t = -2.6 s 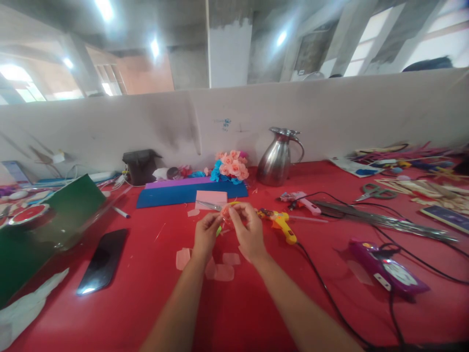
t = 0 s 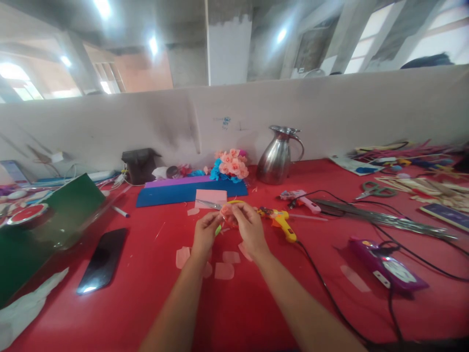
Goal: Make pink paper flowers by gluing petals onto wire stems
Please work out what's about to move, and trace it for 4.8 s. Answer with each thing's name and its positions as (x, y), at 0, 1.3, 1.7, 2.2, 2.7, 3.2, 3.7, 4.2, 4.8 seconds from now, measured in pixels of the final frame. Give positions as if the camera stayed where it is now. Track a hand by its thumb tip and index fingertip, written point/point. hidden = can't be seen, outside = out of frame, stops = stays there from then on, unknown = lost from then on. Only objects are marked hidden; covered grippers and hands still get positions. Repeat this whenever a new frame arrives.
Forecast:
right hand: (234, 205)/(229, 209) (231, 212)/(231, 216) (233, 210)/(230, 208) (231, 209)/(228, 212) (230, 211)/(230, 213) (232, 209)/(232, 212) (232, 211)/(233, 216) (241, 205)/(240, 211) (234, 206)/(229, 211)

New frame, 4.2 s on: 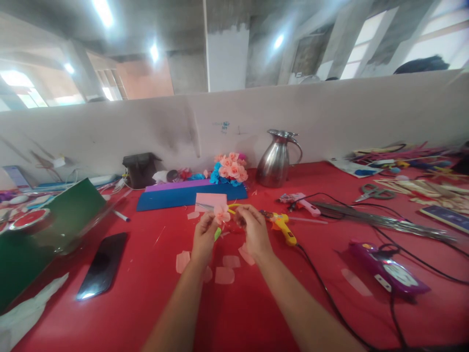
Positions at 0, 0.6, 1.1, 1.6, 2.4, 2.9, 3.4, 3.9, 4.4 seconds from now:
right hand: (240, 209)/(239, 215) (233, 210)/(228, 215) (232, 211)/(230, 216) (227, 214)/(228, 217) (229, 213)/(228, 216) (230, 213)/(230, 213) (233, 210)/(230, 213) (236, 210)/(233, 214) (230, 216)/(231, 222)

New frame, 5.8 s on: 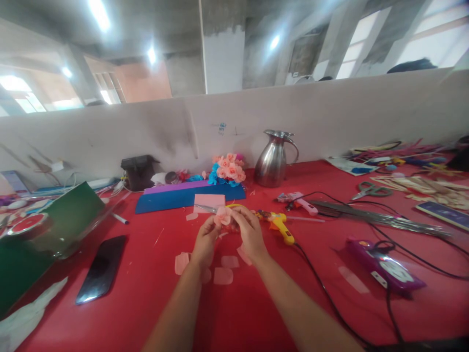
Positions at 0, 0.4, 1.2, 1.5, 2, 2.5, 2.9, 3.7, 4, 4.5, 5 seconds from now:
pink paper flower on green stem: (223, 217) (216, 211) (216, 213) (214, 211) (209, 211) (220, 218) (217, 217) (221, 224) stops
yellow hot glue gun: (280, 225) (280, 225) (280, 225) (280, 225) (280, 225) (280, 225) (280, 225) (276, 221) (288, 218) (260, 248) (254, 249)
pink paper petal: (230, 261) (230, 261) (230, 261) (230, 261) (230, 261) (231, 234) (234, 232) (227, 248) stops
left hand: (223, 222)/(226, 218) (219, 219)/(221, 221) (219, 222)/(220, 224) (217, 218)/(218, 221) (212, 216)/(210, 221) (230, 229)/(229, 226) (232, 229)/(229, 228) (224, 244)/(224, 242) stops
right hand: (233, 211)/(231, 218) (228, 215)/(223, 223) (220, 221)/(218, 228) (228, 215)/(226, 222) (237, 246)/(235, 245) (238, 239)/(237, 242) (237, 234)/(239, 236) (279, 232)/(278, 229) (277, 227)/(280, 218) (259, 258)/(257, 249) (254, 258)/(252, 246)

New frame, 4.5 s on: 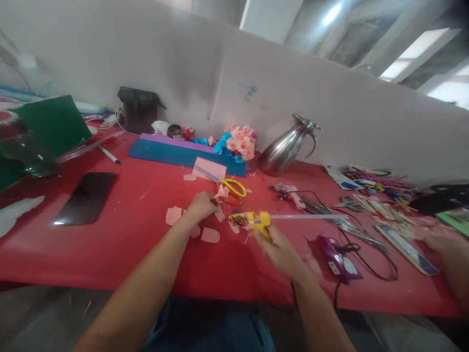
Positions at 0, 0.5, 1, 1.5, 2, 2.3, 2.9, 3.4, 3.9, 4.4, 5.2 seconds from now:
pink paper flower on green stem: (222, 193) (223, 193) (223, 193) (223, 194) (223, 193) (223, 195) (223, 195) (225, 194) (227, 192) (226, 180) (224, 178)
yellow hot glue gun: (258, 222) (251, 221) (252, 220) (249, 224) (275, 210) (263, 218) (256, 222) (273, 204) (276, 211) stops
pink paper petal: (219, 214) (220, 212) (220, 212) (219, 213) (220, 214) (219, 214) (220, 215) (221, 212) (224, 210) (239, 184) (244, 182)
left hand: (216, 210)/(217, 208) (216, 211)/(218, 208) (213, 212)/(217, 209) (214, 213)/(218, 209) (216, 213)/(218, 209) (215, 213)/(218, 209) (216, 213)/(218, 209) (218, 212)/(220, 209) (222, 209)/(223, 205) (225, 185)/(224, 193) (228, 184)/(227, 195)
right hand: (255, 230)/(252, 222) (249, 228)/(247, 219) (249, 226)/(249, 221) (248, 231)/(249, 227) (268, 213)/(268, 217) (258, 222)/(257, 224) (255, 227)/(255, 225) (273, 205)/(276, 208) (229, 205)/(226, 207) (242, 181)/(238, 183) (247, 180)/(240, 185)

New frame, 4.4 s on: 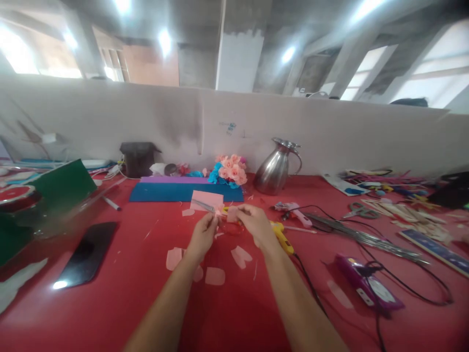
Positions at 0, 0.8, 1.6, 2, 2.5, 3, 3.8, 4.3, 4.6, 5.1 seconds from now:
left hand: (218, 218)/(219, 226) (220, 217)/(222, 228) (225, 220)/(225, 230) (224, 220)/(224, 228) (223, 219)/(224, 229) (223, 220)/(224, 225) (223, 220)/(224, 224) (226, 222)/(228, 225) (227, 224)/(230, 226) (223, 218)/(223, 225)
right hand: (234, 210)/(232, 213) (237, 210)/(233, 215) (236, 209)/(231, 215) (233, 210)/(230, 216) (237, 209)/(233, 212) (233, 211)/(230, 218) (225, 217)/(223, 217) (221, 221)/(218, 218) stops

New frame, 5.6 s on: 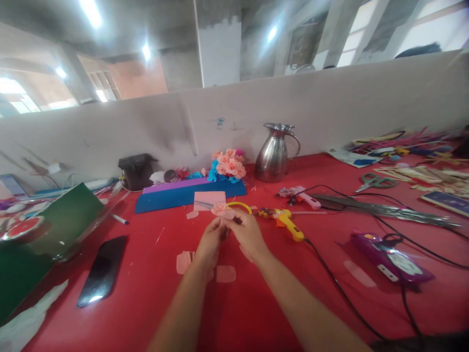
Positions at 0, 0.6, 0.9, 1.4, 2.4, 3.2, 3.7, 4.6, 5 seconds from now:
left hand: (228, 219)/(227, 227) (229, 221)/(231, 226) (227, 221)/(226, 213) (225, 220)/(226, 214) stops
right hand: (225, 219)/(220, 215) (225, 220)/(222, 216) (225, 215)/(221, 210) (223, 215)/(221, 215) (224, 219)/(218, 211) (227, 214)/(225, 216) (229, 211)/(229, 219) (223, 220)/(222, 216) (227, 219)/(227, 213)

